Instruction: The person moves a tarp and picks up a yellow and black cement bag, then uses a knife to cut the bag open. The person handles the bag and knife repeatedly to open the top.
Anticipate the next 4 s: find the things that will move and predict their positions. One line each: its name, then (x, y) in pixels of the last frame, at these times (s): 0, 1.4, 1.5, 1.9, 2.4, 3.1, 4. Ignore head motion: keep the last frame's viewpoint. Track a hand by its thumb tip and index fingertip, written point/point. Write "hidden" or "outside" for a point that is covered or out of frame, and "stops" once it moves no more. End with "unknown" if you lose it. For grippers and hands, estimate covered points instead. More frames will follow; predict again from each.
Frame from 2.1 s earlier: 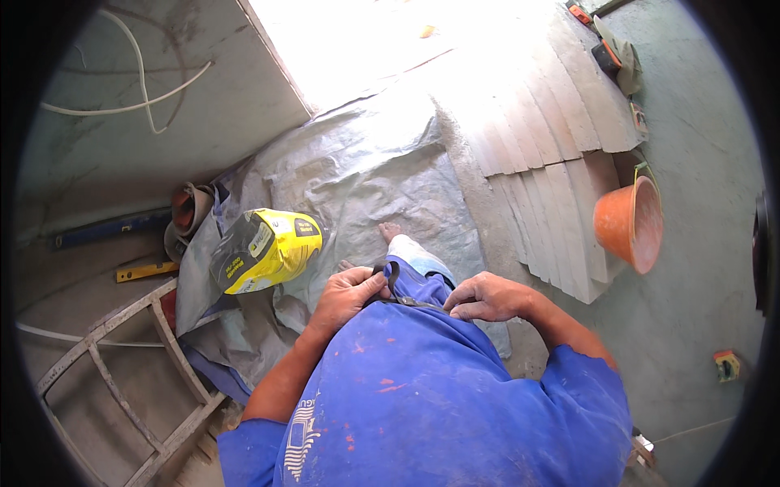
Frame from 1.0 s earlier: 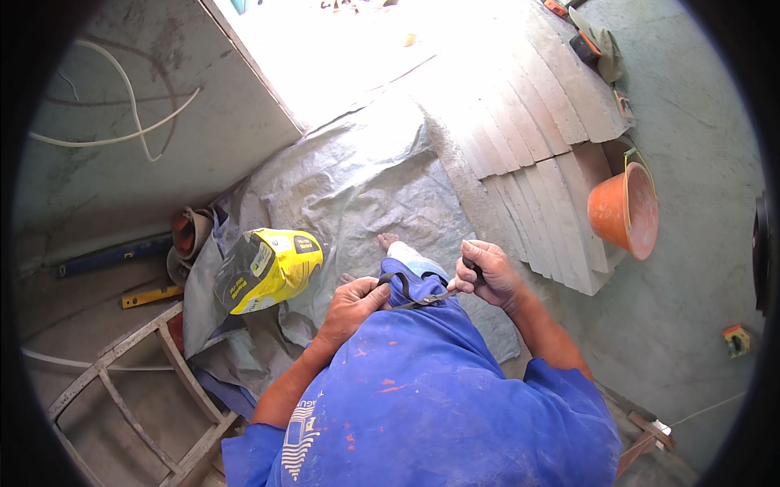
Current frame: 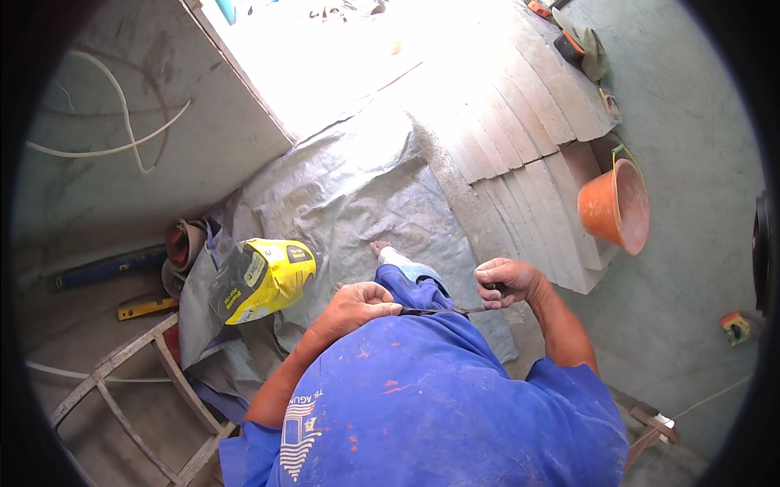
left hand: (397, 307)/(393, 304) (325, 341)/(325, 348) (319, 340)/(319, 347) (321, 361)/(326, 369) (339, 396)/(343, 393) (414, 400)/(421, 396) (328, 369)/(331, 372)
right hand: (478, 271)/(491, 285) (400, 290)/(412, 286) (388, 281)/(402, 278) (390, 281)/(404, 277) (408, 294)/(416, 295) (482, 163)/(489, 179) (299, 209)/(301, 199)

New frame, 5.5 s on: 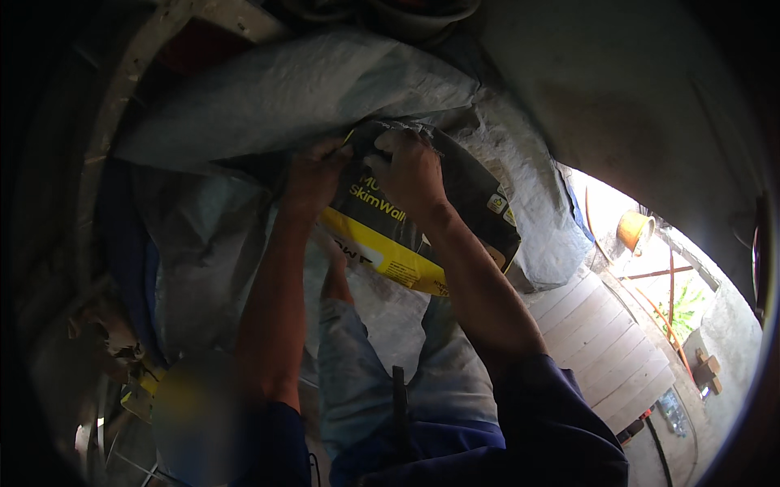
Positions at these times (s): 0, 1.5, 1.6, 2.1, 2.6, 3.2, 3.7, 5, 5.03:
yellow and black cement bag: (412, 213) (418, 212) (418, 212) (418, 212) (418, 212) (418, 212) (418, 212) (383, 207) (384, 207)
left hand: (349, 150)/(351, 148) (549, 374)/(539, 361) (575, 375)/(566, 363) unknown
right hand: (371, 162)/(381, 148) (525, 350)/(522, 335) (528, 352)/(525, 336) (541, 350)/(535, 336) (549, 353)/(545, 340) (543, 364)/(543, 351) (514, 377)/(516, 364) (481, 251)/(476, 244) (480, 251)/(477, 244)

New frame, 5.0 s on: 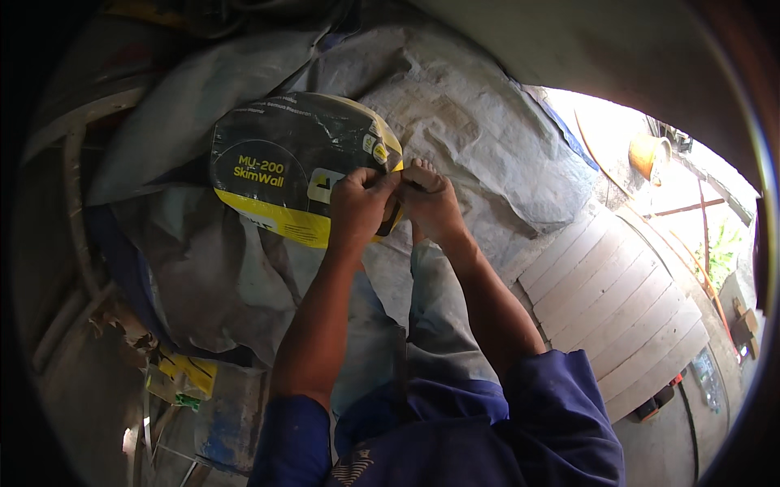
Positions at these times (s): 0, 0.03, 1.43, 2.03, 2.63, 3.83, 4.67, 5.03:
left hand: (396, 175)/(386, 182) (396, 174)/(386, 181) (384, 183)/(388, 186) (377, 183)/(376, 185) (385, 180)/(386, 179) (396, 173)/(402, 168) (396, 165)/(397, 166) (388, 164)/(388, 165)
right hand: (396, 187)/(394, 181) (396, 187)/(394, 181) (397, 188)/(390, 182) (390, 189)/(386, 184) (390, 155)/(389, 170) (396, 155)/(387, 160) (381, 169)/(375, 169) (380, 161)/(377, 168)

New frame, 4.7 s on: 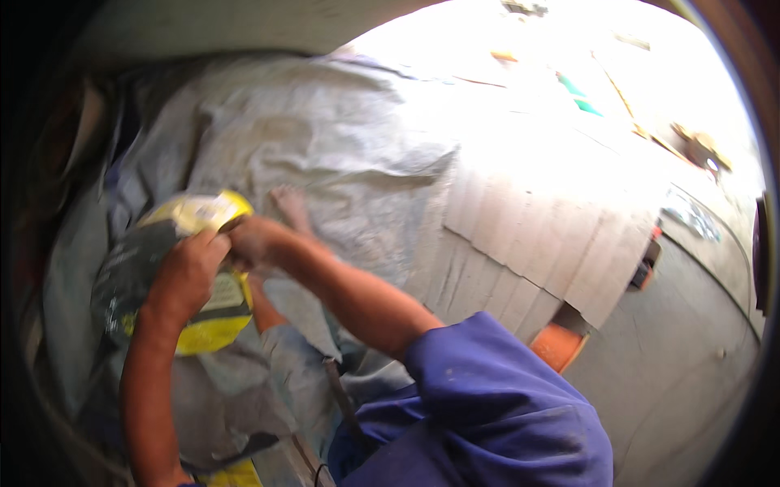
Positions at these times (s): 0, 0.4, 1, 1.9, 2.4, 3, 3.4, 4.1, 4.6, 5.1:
left hand: (217, 253)/(218, 252) (213, 255)/(214, 255) (214, 259)/(213, 257) (223, 273)/(218, 270) (220, 270)/(217, 268) (216, 274)/(217, 276) (214, 276)/(217, 277) (223, 267)/(223, 267) (225, 251)/(225, 256) (241, 258)/(247, 263)
right hand: (220, 253)/(219, 253) (215, 247)/(217, 255) (219, 249)/(221, 257) (217, 240)/(218, 251) (229, 259)/(226, 265) (227, 272)/(223, 272) (226, 274)/(225, 270) (216, 240)/(220, 253) (221, 232)/(228, 243) (244, 218)/(245, 225)

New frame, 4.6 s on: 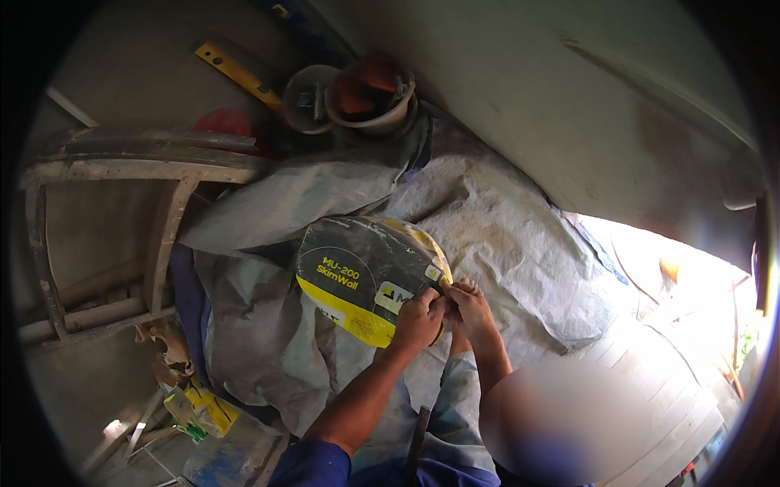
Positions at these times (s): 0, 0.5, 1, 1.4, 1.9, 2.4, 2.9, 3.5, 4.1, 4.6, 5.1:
yellow and black cement bag: (369, 279) (373, 279) (382, 279) (385, 278) (399, 280) (406, 278) (396, 279) (401, 280) stops
left hand: (444, 297)/(438, 299) (448, 310)/(447, 315) (344, 265)/(319, 245) (334, 256)/(317, 252) (323, 277)/(322, 274) (329, 275)/(319, 276) (329, 263)/(338, 261) (345, 277)/(338, 262) (318, 328)/(318, 329) (317, 360)/(317, 365) (415, 390)/(408, 383)
right hand: (447, 283)/(446, 293) (454, 285)/(449, 289) (443, 289)/(453, 295) (446, 289)/(456, 296) (459, 284)/(465, 292) (463, 294)/(480, 287) (334, 249)/(339, 254) (348, 249)/(349, 253) (434, 396)/(437, 394) (414, 430)/(417, 420) outside

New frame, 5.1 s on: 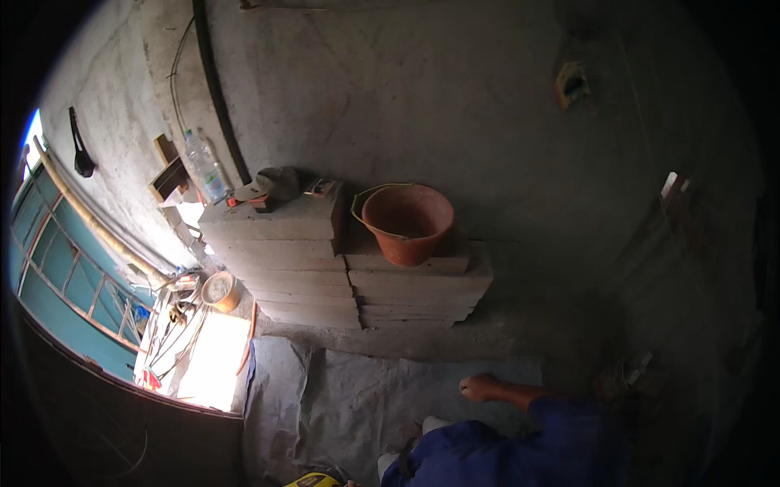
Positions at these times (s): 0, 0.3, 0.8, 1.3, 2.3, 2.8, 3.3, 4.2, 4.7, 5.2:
left hand: (351, 479)/(355, 482) (349, 419)/(350, 422) (385, 395)/(387, 402) (433, 380)/(429, 386) (473, 311)/(465, 320) (459, 313)/(456, 324) (400, 347)/(406, 352) (241, 410)/(247, 411) (178, 373)/(182, 372) (175, 357)/(181, 360)
right hand: (464, 392)/(464, 391) (492, 380)/(491, 378) (600, 201)/(594, 202) (532, 206)/(530, 215) (467, 315)/(466, 313) (453, 319)/(454, 320) (401, 341)/(405, 345) (241, 313)/(245, 316) (197, 312)/(201, 316) (186, 298)/(189, 301)

